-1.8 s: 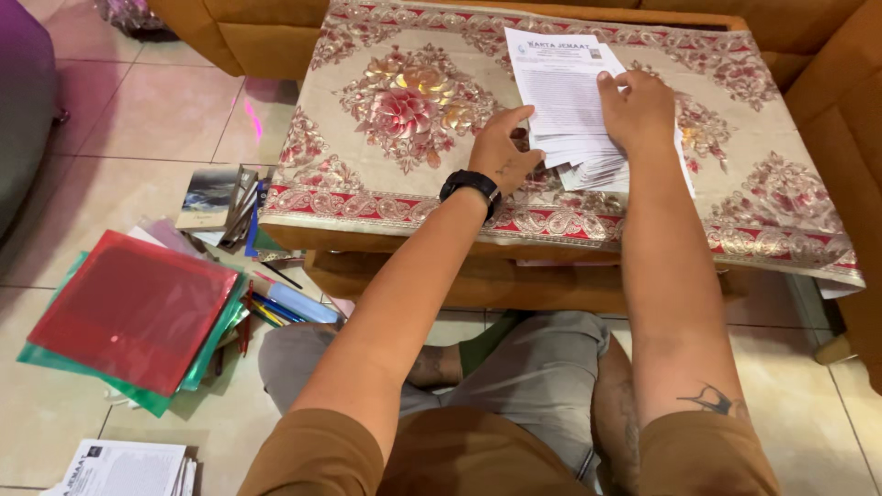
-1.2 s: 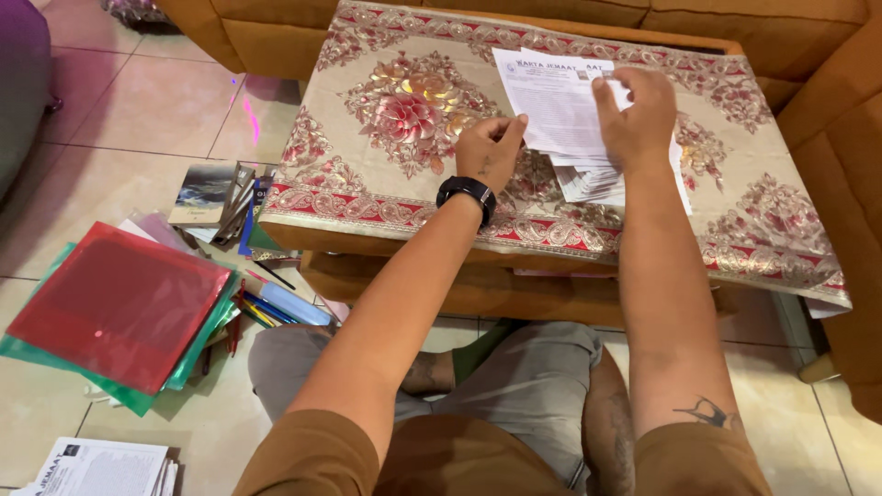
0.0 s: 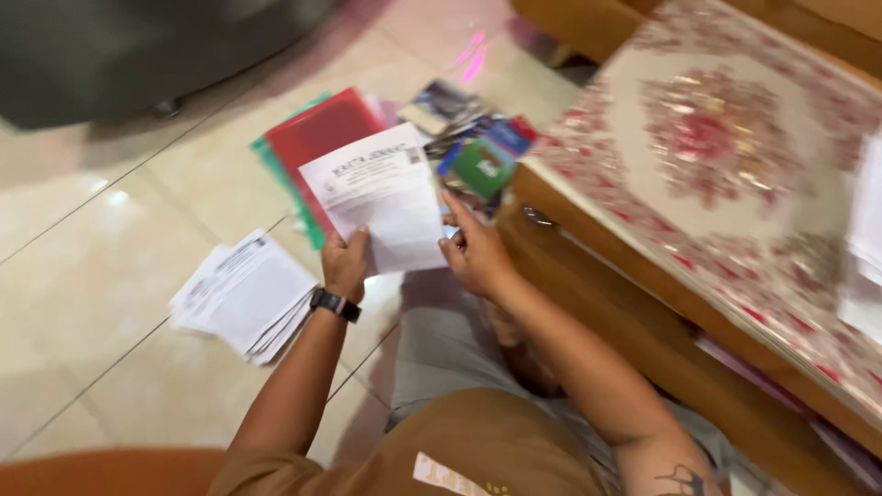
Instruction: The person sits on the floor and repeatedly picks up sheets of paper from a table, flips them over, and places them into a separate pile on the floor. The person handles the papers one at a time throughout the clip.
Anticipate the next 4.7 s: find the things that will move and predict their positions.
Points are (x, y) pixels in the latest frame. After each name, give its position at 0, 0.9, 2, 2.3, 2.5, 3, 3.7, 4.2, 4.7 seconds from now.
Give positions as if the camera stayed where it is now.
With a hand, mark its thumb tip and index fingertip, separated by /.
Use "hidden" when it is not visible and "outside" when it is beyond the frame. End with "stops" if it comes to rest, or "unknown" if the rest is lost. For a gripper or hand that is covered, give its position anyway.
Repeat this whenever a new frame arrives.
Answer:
white printed newsletter sheet: (378, 201) (285, 278) (285, 278) (285, 278) (285, 278) (285, 278) (285, 278) hidden hidden
white printed newsletter sheet: (868, 200) (868, 200) outside outside outside (855, 154) (433, 107) (261, 270) (285, 277)
left hand: (364, 228)/(366, 220) (287, 207)/(241, 195) (765, 195)/(759, 184) (770, 190)/(764, 179) (769, 190)/(762, 179) (788, 134)/(778, 155) (405, 163)/(393, 139) (245, 304)/(231, 293) (303, 202)/(264, 187)
right hand: (444, 245)/(449, 191) (761, 198)/(806, 167) (862, 242)/outside outside outside outside (576, 190)/(568, 170) (506, 183)/(493, 166) outside

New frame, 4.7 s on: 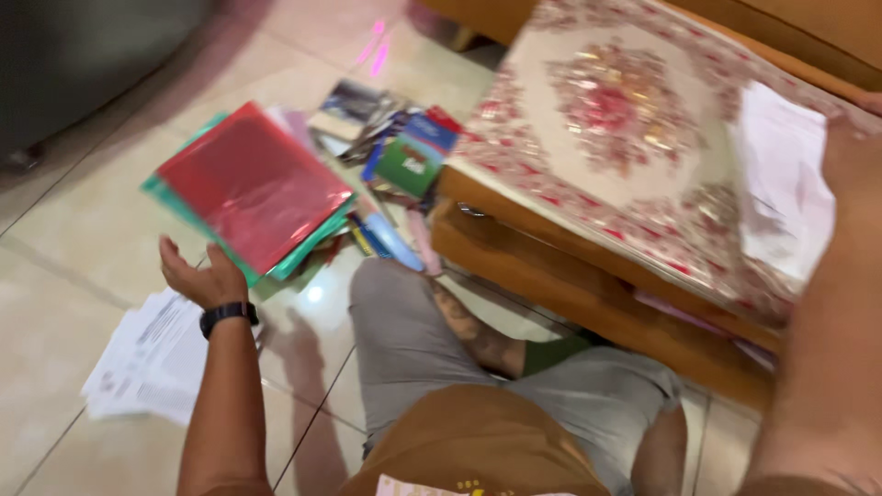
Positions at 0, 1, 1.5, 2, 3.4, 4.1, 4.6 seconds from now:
newsletter sheet with red header: (786, 158) outside outside outside (811, 123) (378, 114) (193, 326)
left hand: (213, 245)/(163, 239) (764, 172)/(773, 136) (773, 173)/(774, 129) (769, 160)/(735, 110) (752, 140)/(741, 135) (351, 173)/(350, 161) (164, 349)/(154, 354)
right hand: (798, 132)/(806, 120) (865, 146)/outside outside (847, 135)/(878, 106) (876, 139)/(874, 126) (772, 115)/(791, 112) (532, 225)/(538, 214)

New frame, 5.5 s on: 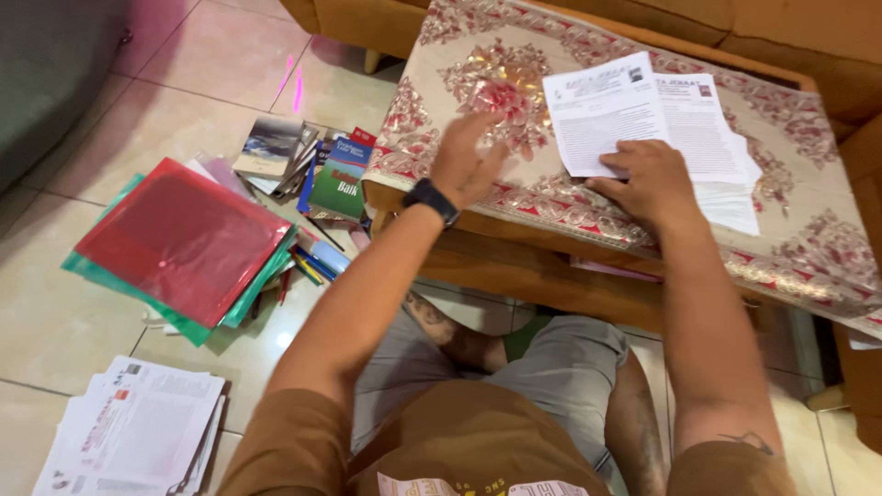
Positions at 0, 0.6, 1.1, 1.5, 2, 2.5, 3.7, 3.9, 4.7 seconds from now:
white printed newsletter sheet: (606, 116) (604, 109) (415, 152) (187, 310) (130, 412) (146, 421) (146, 421) (146, 421) hidden
white printed newsletter sheet: hidden hidden (599, 124) (599, 124) hidden hidden (439, 226) (361, 216) (144, 394)
left hand: (502, 145)/(497, 120) (521, 141)/(512, 137) (399, 197)/(403, 184) (166, 336)/(167, 327) (128, 438)/(122, 445) (157, 351)/(105, 360) (413, 242)/(431, 223) (358, 253)/(352, 229) (160, 407)/(144, 414)
right hand: (592, 185)/(606, 160) (610, 148)/(603, 132) (452, 228)/(429, 209) (402, 270)/(370, 251) (483, 221)/(479, 211) unknown

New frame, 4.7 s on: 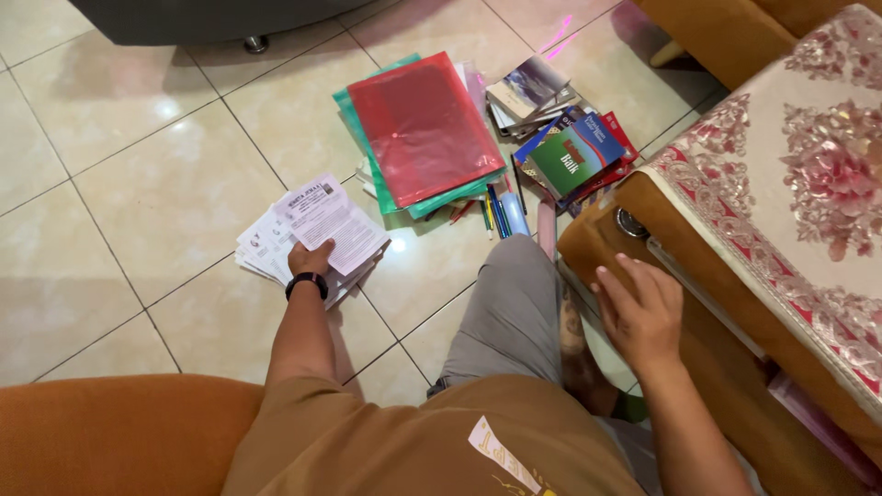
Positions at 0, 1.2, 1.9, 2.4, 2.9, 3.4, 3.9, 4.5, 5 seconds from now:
white printed newsletter sheet: (332, 225) (350, 250) (350, 250) (350, 250) (350, 250) (350, 250) (350, 250) hidden hidden
white printed newsletter sheet: hidden outside outside outside outside outside (697, 173) (303, 217) (321, 236)
left hand: (332, 241)/(319, 238) outside outside outside outside outside (611, 196)/(609, 197) (283, 242)/(283, 242) (344, 184)/(313, 168)
right hand: (599, 285)/(602, 270) outside outside/(881, 287) (855, 291)/(876, 270) outside outside (793, 284)/(858, 275) (649, 276)/(672, 259) unknown

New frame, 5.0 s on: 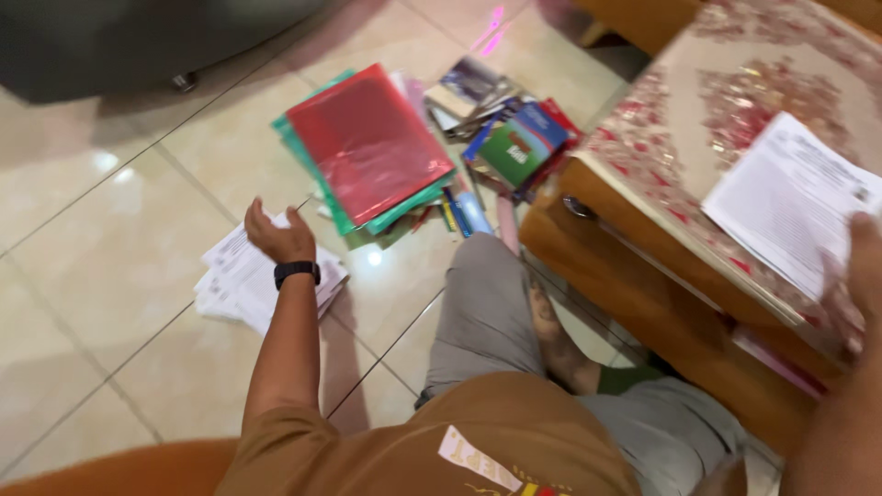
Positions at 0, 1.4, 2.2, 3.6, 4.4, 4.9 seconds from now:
white printed newsletter sheet: (792, 204) (816, 212) (568, 218) (402, 171) (279, 270) hidden
newsletter sheet with bold black header: hidden outside (683, 229) (506, 221) (471, 230) (309, 226)
left hand: (292, 209)/(257, 198) (785, 209)/(787, 146) (520, 216)/(532, 204) (374, 194)/(378, 188) (381, 213)/(393, 206) (298, 223)/(269, 224)

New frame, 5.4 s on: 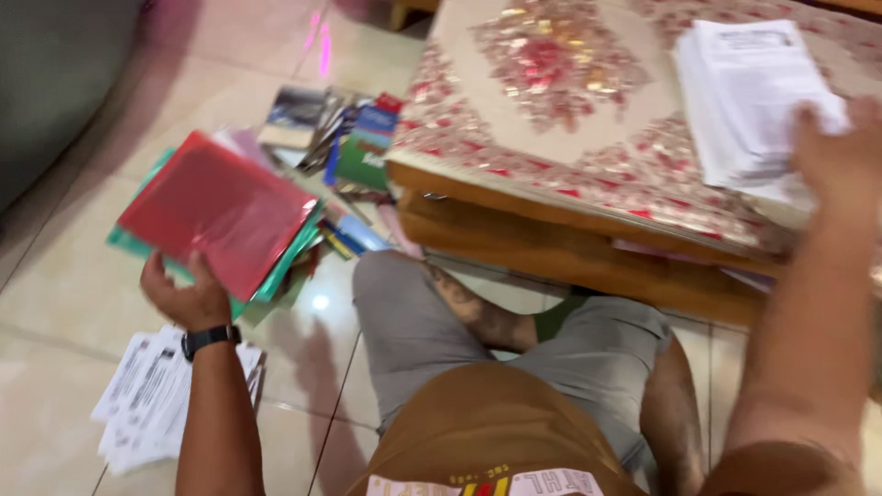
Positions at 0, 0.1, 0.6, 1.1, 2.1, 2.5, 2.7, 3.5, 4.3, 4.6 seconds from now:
white printed newsletter sheet: (765, 85) (774, 81) (817, 74) (795, 60) (784, 69) (815, 50) (813, 46) (480, 347) (383, 305) (321, 292)
newsletter sheet with small red picture: hidden hidden hidden hidden hidden hidden hidden (490, 199) (254, 271) (171, 372)
left hand: (199, 254)/(156, 249) (275, 189)/(239, 172) (711, 143)/(706, 89) (690, 105)/(687, 83) (675, 87)/(679, 84) (693, 100)/(699, 48) (695, 94)/(693, 43) (465, 228)/(457, 203) (253, 310)/(245, 300) (164, 395)/(160, 389)
right hand: (788, 124)/(847, 103) (786, 125)/(839, 109) (804, 121)/(868, 98) (816, 106)/(849, 72) (843, 98)/(853, 64) (818, 108)/outside (821, 107)/outside (511, 248)/(520, 227) (425, 282)/(417, 261) (373, 278)/(366, 253)

